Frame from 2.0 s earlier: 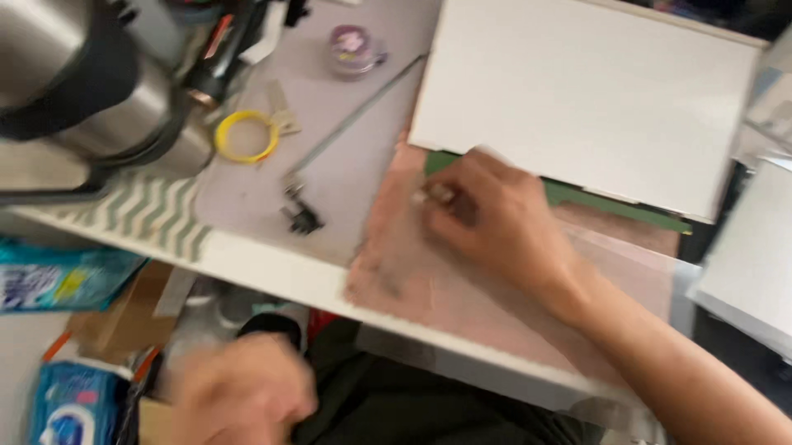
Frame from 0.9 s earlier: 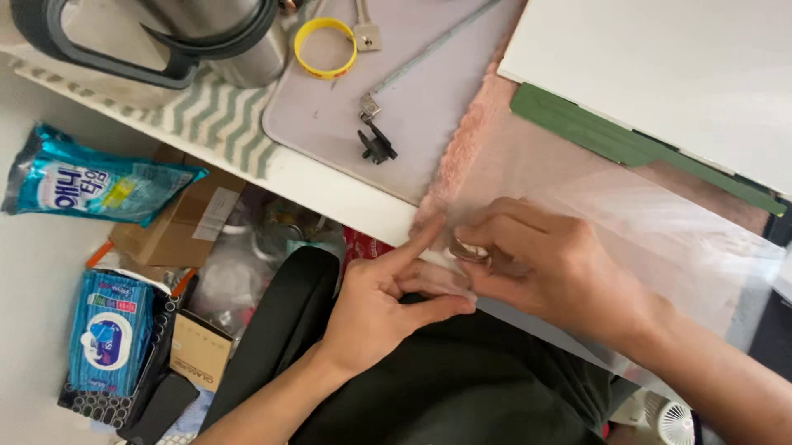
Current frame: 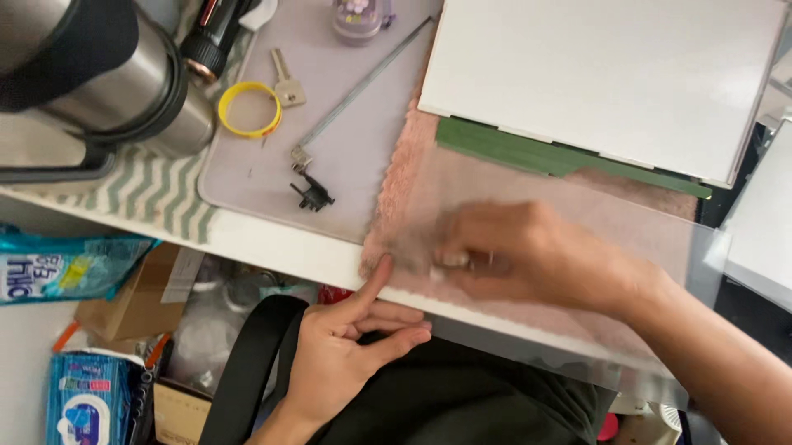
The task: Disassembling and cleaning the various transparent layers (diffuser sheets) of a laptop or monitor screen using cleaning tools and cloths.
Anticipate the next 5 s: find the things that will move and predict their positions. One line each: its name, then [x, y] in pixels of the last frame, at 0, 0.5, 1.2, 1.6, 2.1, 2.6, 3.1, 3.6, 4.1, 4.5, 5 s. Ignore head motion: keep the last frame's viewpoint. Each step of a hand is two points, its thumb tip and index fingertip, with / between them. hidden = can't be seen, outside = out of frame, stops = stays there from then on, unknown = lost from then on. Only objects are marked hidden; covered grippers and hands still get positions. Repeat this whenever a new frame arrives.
small folded cleaning wipe: [448, 265] [459, 193] [475, 236] [443, 299] [460, 312] [486, 240] [511, 163] [510, 199] [506, 230] [490, 268] [485, 332]
left hand: [425, 339]/[394, 259] [454, 353]/[394, 237] [460, 356]/[393, 228] [453, 349]/[395, 229] [457, 351]/[394, 230] [458, 351]/[393, 230] [462, 354]/[396, 236] [461, 355]/[385, 283] [477, 344]/[483, 318] [469, 336]/[478, 309] [476, 353]/[471, 306]
right hand: [451, 254]/[448, 252] [463, 183]/[473, 177] [457, 246]/[466, 235] [445, 314]/[445, 301] [465, 330]/[458, 307] [476, 266]/[468, 255] [500, 174]/[511, 168] [511, 195]/[524, 186] [501, 243]/[499, 225] [498, 267]/[500, 246] [495, 318]/[494, 296]

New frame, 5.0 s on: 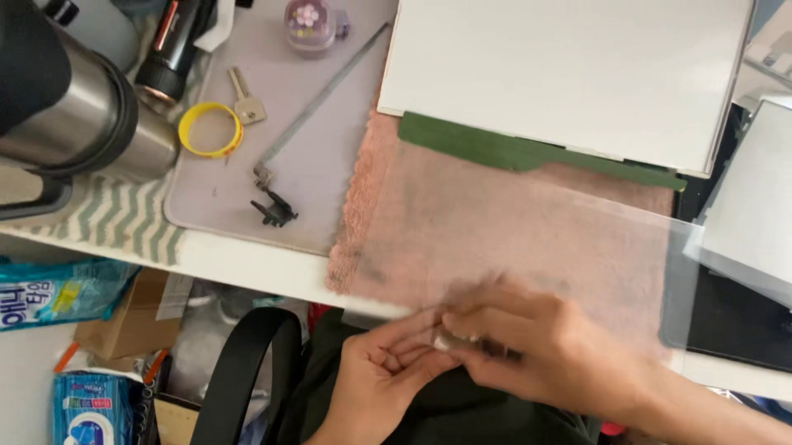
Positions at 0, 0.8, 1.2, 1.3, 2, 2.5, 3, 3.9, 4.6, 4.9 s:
translucent diffuser sheet: [520, 266] [528, 270] [527, 268] [517, 269] [507, 285] [514, 291] [510, 286] [502, 280] stops
small folded cleaning wipe: [450, 339] [486, 341] [505, 200] [485, 236] [489, 198] [510, 227] [473, 335] [522, 322] [510, 356] [508, 301]
left hand: [452, 358]/[448, 310] [451, 355]/[446, 315] [435, 337]/[454, 346] [430, 340]/[448, 353] [439, 334]/[470, 340] [435, 331]/[471, 338] [436, 327]/[474, 339] [434, 326]/[468, 337] stops
right hand: [460, 324]/[458, 302] [492, 326]/[506, 329] [495, 247]/[502, 246] [492, 234]/[495, 210] [480, 228]/[476, 210] [508, 256]/[508, 235] [487, 348]/[494, 329] [521, 357]/[526, 367] [517, 334]/[517, 321] [521, 272]/[526, 286]

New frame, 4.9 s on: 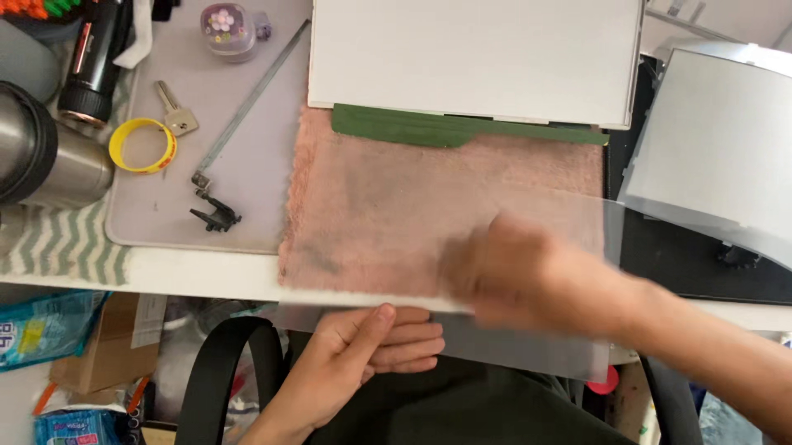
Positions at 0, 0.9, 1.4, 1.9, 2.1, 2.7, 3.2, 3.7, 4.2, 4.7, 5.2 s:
translucent diffuser sheet: [452, 253] [454, 256] [455, 263] [450, 246] [442, 245] [439, 246] [437, 245] [436, 246] stops
small folded cleaning wipe: [455, 274] [478, 211] [485, 223] [489, 214] [484, 228] [474, 269] [486, 284] [512, 298] [517, 326] [517, 323] [511, 205]
left hand: [388, 309]/[429, 316] [389, 306]/[429, 314] [416, 306]/[431, 268] [414, 305]/[423, 261] [409, 305]/[419, 263] stops
right hand: [463, 245]/[471, 258] [479, 210]/[467, 199] [491, 235]/[482, 213] [494, 227]/[481, 205] [502, 200]/[501, 214] [481, 308]/[475, 297] [491, 325]/[477, 311] [516, 336]/[508, 328] [523, 345]/[514, 334] [525, 316]/[522, 313] [516, 201]/[518, 182]

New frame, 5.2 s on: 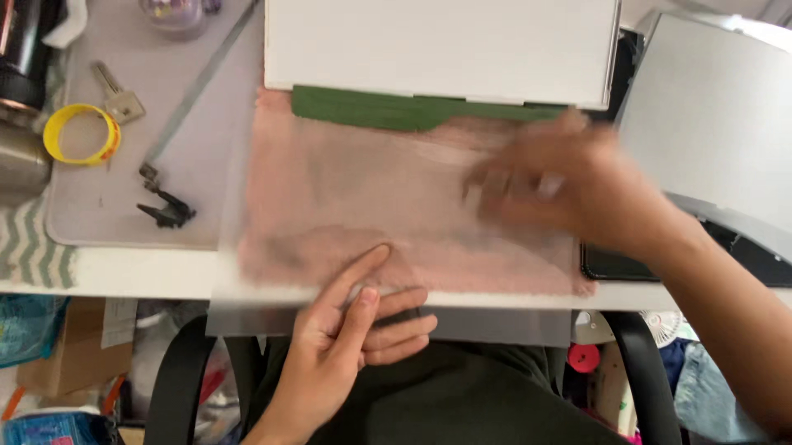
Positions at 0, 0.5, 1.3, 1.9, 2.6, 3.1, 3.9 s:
translucent diffuser sheet: [398, 232] [404, 231] [400, 231] [398, 232] [400, 231] [401, 230] [402, 307]
small folded cleaning wipe: [480, 188] [496, 149] [515, 208] [528, 306] [517, 177] [532, 168] [530, 165]
left hand: [370, 296]/[384, 251] [373, 295]/[386, 251] [371, 295]/[387, 251] [376, 294]/[387, 248] [375, 292]/[388, 247] [375, 290]/[387, 248] [434, 383]/[387, 310]
right hand: [485, 184]/[487, 164] [489, 168]/[483, 153] [517, 230]/[511, 209] [540, 294]/[534, 291] [525, 199]/[515, 199] [535, 187]/[514, 189] [517, 178]/[521, 168]

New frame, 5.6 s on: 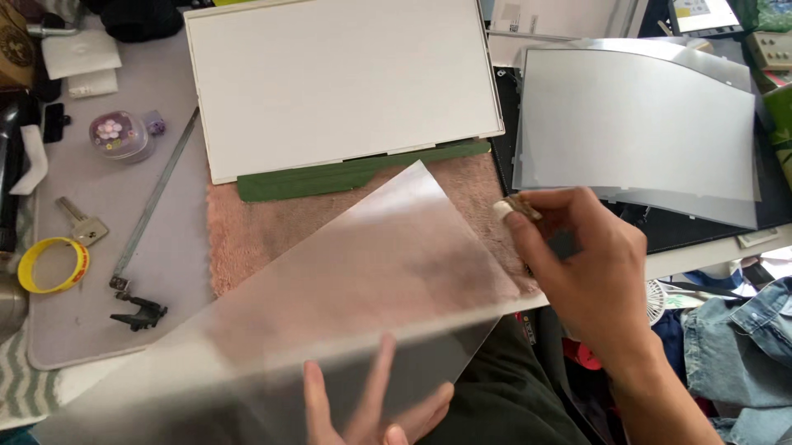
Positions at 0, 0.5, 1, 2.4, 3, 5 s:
translucent diffuser sheet: [316, 340] [321, 340] [337, 339] [286, 330] [301, 328] [382, 310]
small folded cleaning wipe: [511, 208] [411, 271] [444, 251] [416, 236] [404, 264] [631, 227]
left hand: [398, 420]/[313, 364] [457, 413]/[459, 399] [458, 414]/[477, 374] [381, 402]/[302, 335] [371, 396]/[302, 330] outside/[193, 250]
right hand: [506, 219]/[518, 203] [413, 286]/[421, 277] [451, 253]/[461, 259] [422, 242]/[421, 233] [412, 257]/[411, 253] [666, 210]/[615, 214]

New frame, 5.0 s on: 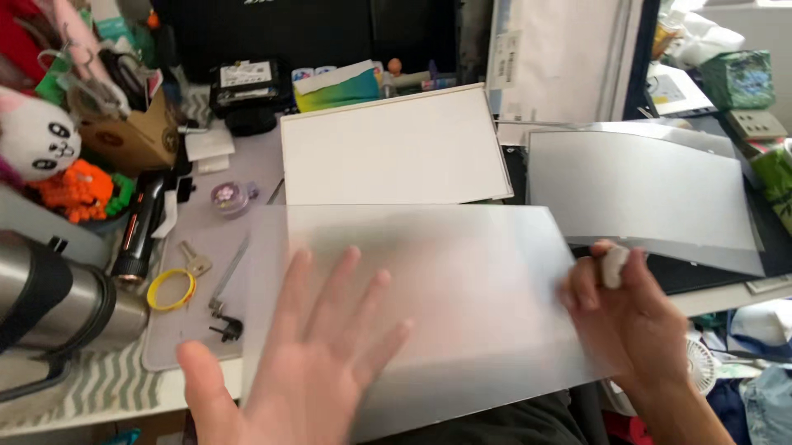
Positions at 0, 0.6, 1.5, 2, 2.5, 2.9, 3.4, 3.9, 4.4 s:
translucent diffuser sheet: [415, 315] [411, 311] [410, 253] [429, 319] [430, 308] [422, 309] [412, 304] stops
small folded cleaning wipe: [614, 265] [573, 271] [668, 247] [593, 238] [569, 195] [529, 165] [398, 69] hidden hidden
small slim spray bottle: [432, 74] [432, 74] [432, 74] [432, 74] [432, 74] [432, 74] [425, 84] [417, 96] [407, 110]
left hand: [183, 345]/[310, 252] [291, 379]/[327, 263] [270, 310]/[237, 248] [302, 319]/[306, 326] [308, 329]/[334, 310] [312, 333]/[341, 314] [336, 336]/[360, 318] [279, 326]/[299, 296] [239, 331]/[263, 294]
right hand: [639, 250]/[599, 254] [589, 255]/[554, 264] [672, 234]/[640, 247] [614, 219]/[580, 230] [555, 199]/[552, 187] [521, 178]/[517, 160] [399, 75]/[410, 67] [374, 100]/[391, 71] [378, 69]/[368, 65]

